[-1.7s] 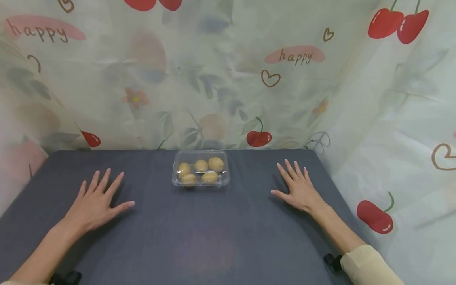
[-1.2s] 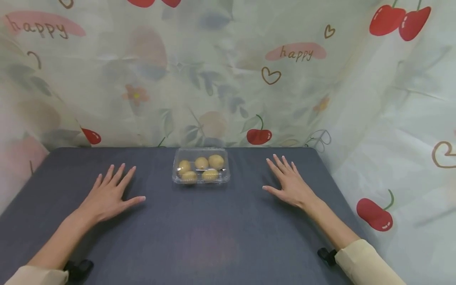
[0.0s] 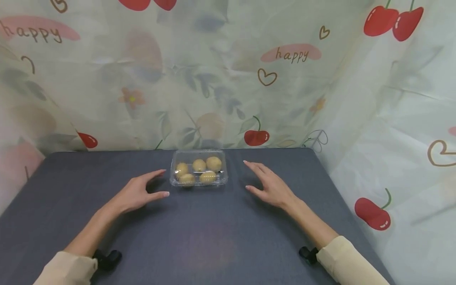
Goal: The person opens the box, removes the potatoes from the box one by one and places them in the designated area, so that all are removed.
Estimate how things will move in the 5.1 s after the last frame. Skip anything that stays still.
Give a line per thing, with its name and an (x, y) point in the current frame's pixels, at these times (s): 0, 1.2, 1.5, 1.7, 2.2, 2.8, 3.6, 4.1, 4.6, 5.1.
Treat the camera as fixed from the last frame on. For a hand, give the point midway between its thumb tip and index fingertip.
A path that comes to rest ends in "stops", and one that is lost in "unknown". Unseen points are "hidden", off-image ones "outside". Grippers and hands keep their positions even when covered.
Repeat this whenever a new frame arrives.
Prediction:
left hand: (169, 181) (174, 178) (175, 182) (176, 182) (177, 183) (177, 183) (177, 182) (178, 182) (178, 178) (175, 172)
right hand: (244, 174) (232, 177) (229, 178) (227, 178) (224, 179) (224, 178) (225, 174) (225, 170) stops

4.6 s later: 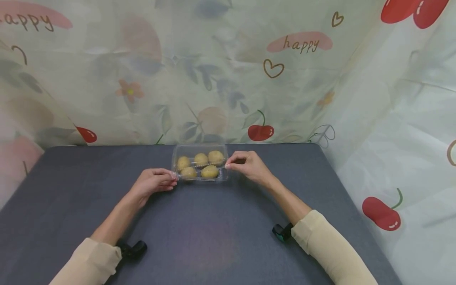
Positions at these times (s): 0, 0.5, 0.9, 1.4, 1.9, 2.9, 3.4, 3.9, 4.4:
left hand: (179, 175) (176, 169) (177, 166) (177, 165) (178, 166) (182, 163) (184, 165) stops
right hand: (226, 166) (227, 165) (227, 163) (226, 159) (231, 148) (228, 127) (228, 118) (227, 113) (227, 113)

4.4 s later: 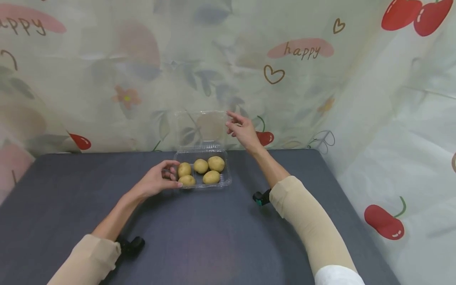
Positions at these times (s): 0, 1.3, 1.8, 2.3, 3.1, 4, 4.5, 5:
small yellow potato: (216, 164) (216, 164) (216, 164) (216, 162) (216, 166) (217, 158) (226, 153) (234, 152)
right hand: (226, 118) (223, 148) (220, 155) (216, 159) (212, 166) (214, 158) (222, 153) (230, 151)

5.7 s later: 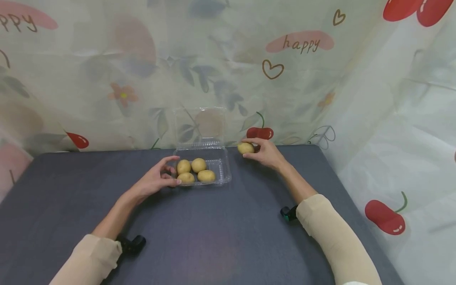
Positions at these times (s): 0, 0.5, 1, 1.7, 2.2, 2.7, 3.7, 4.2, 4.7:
small yellow potato: (246, 149) (252, 150) stops
right hand: (242, 149) (249, 151) (251, 151) (250, 150) (251, 148) (253, 144) (236, 154) (224, 158) (215, 163)

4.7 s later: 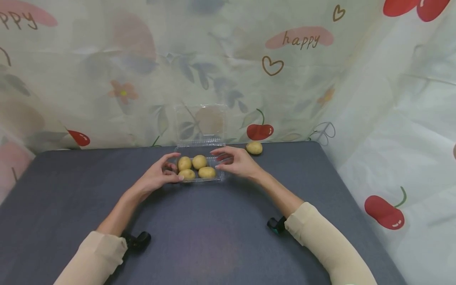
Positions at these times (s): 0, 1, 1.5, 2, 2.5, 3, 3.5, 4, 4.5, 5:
small yellow potato: (207, 173) (207, 173) (204, 173) (203, 173) (202, 172) (204, 170) (209, 165) (216, 158) (225, 155) (235, 150)
right hand: (215, 160) (207, 167) (204, 169) (202, 171) (201, 170) (203, 168) (207, 163) (215, 156) (223, 153) (233, 150)

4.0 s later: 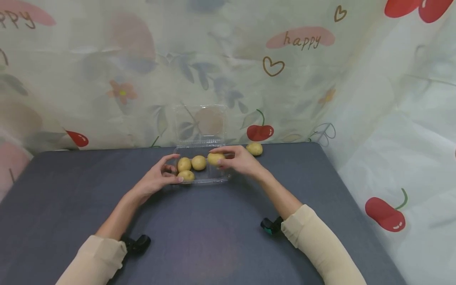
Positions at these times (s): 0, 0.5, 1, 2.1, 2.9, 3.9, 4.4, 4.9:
small yellow potato: (216, 159) (225, 156) (235, 151) (256, 145) (265, 144) (270, 145) stops
right hand: (215, 157) (223, 154) (233, 151) (253, 143) (262, 143) (267, 142) stops

